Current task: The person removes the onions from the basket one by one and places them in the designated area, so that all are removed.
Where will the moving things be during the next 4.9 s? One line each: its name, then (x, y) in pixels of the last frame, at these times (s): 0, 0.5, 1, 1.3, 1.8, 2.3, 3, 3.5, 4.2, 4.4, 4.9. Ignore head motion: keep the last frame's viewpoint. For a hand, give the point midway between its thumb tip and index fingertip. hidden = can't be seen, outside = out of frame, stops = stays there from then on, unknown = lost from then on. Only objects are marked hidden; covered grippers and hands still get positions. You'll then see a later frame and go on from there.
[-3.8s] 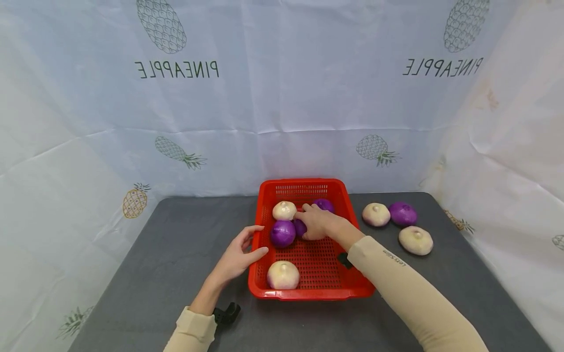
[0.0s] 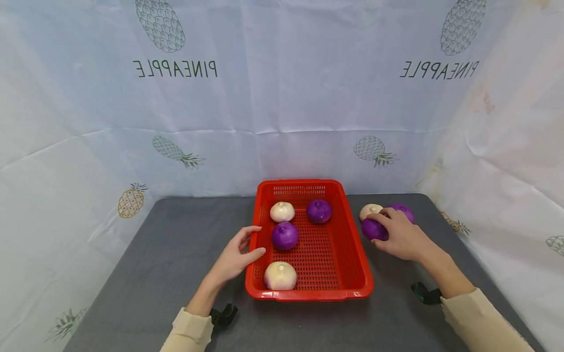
purple onion: (376, 229) (378, 237) (380, 239) stops
left hand: (261, 242) (262, 242) (262, 242) (262, 242) (261, 242) (261, 242) (262, 242) (262, 241) (261, 242) (261, 242) (251, 237)
right hand: (373, 233) (374, 241) (377, 243) (377, 242) (379, 236) (371, 230) (354, 243) (353, 247) stops

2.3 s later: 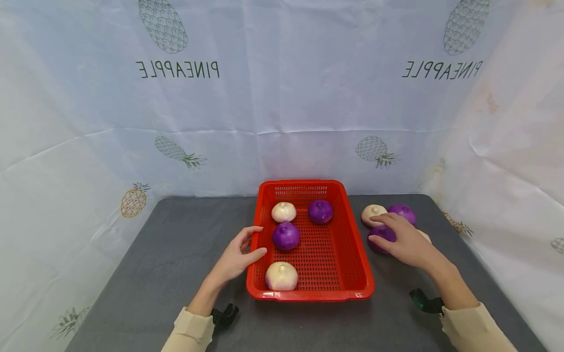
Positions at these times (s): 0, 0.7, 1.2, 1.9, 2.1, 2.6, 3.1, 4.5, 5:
left hand: (263, 242) (263, 242) (263, 241) (263, 242) (262, 242) (252, 237) (269, 250) (290, 279) (292, 280)
right hand: (372, 231) (355, 244) (355, 248) stops

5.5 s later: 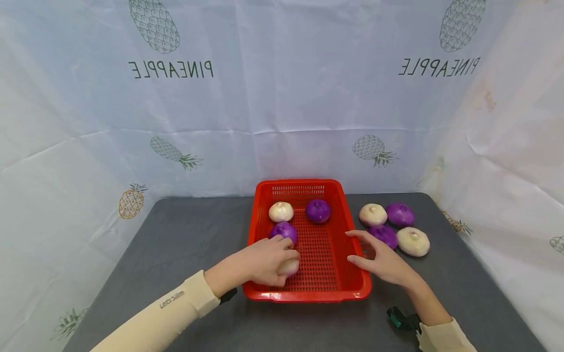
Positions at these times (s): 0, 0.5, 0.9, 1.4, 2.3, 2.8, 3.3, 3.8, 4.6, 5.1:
white onion with purple tinge: (283, 264) (281, 254) (276, 242) (253, 220) (213, 212) (203, 218) (200, 222) (198, 222) hidden hidden
left hand: (292, 273) (289, 264) (283, 251) (258, 228) (217, 215) (207, 221) (205, 225) (205, 222) (216, 211) (234, 209)

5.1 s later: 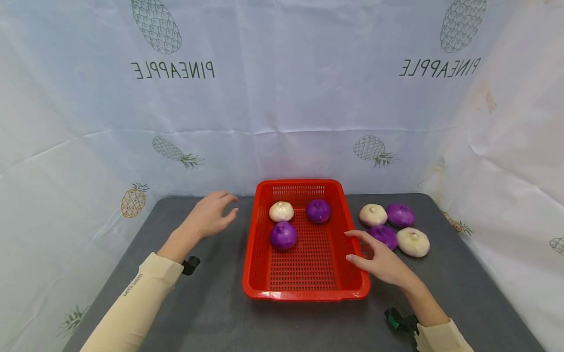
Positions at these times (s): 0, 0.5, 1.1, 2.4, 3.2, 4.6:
purple onion: (283, 236) (283, 236) (283, 236) (285, 237) (285, 236) (269, 222)
left hand: (235, 208) (253, 212) (275, 225) (291, 244) (293, 241) (275, 230)

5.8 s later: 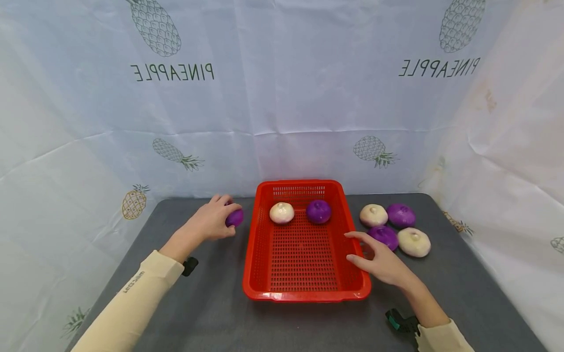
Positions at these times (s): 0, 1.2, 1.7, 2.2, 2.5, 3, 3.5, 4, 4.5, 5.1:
purple onion: (231, 216) (227, 224) (225, 226) stops
left hand: (236, 220) (232, 227) (230, 229) (229, 229) (230, 228) (234, 222) (240, 210) (257, 203) (279, 198) (304, 198)

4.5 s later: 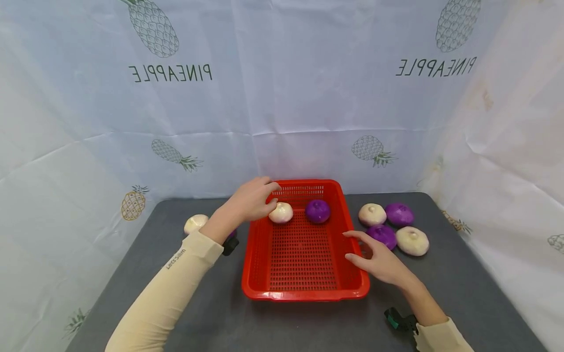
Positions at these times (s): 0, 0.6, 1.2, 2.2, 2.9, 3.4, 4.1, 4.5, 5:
purple onion: (317, 211) (317, 211) (317, 211) (318, 211) (315, 206) (313, 205) (300, 207) (280, 211) (255, 214)
left hand: (277, 197) (303, 198) (320, 201) (327, 211) (325, 208) (323, 210) (307, 212) (286, 215) (259, 217)

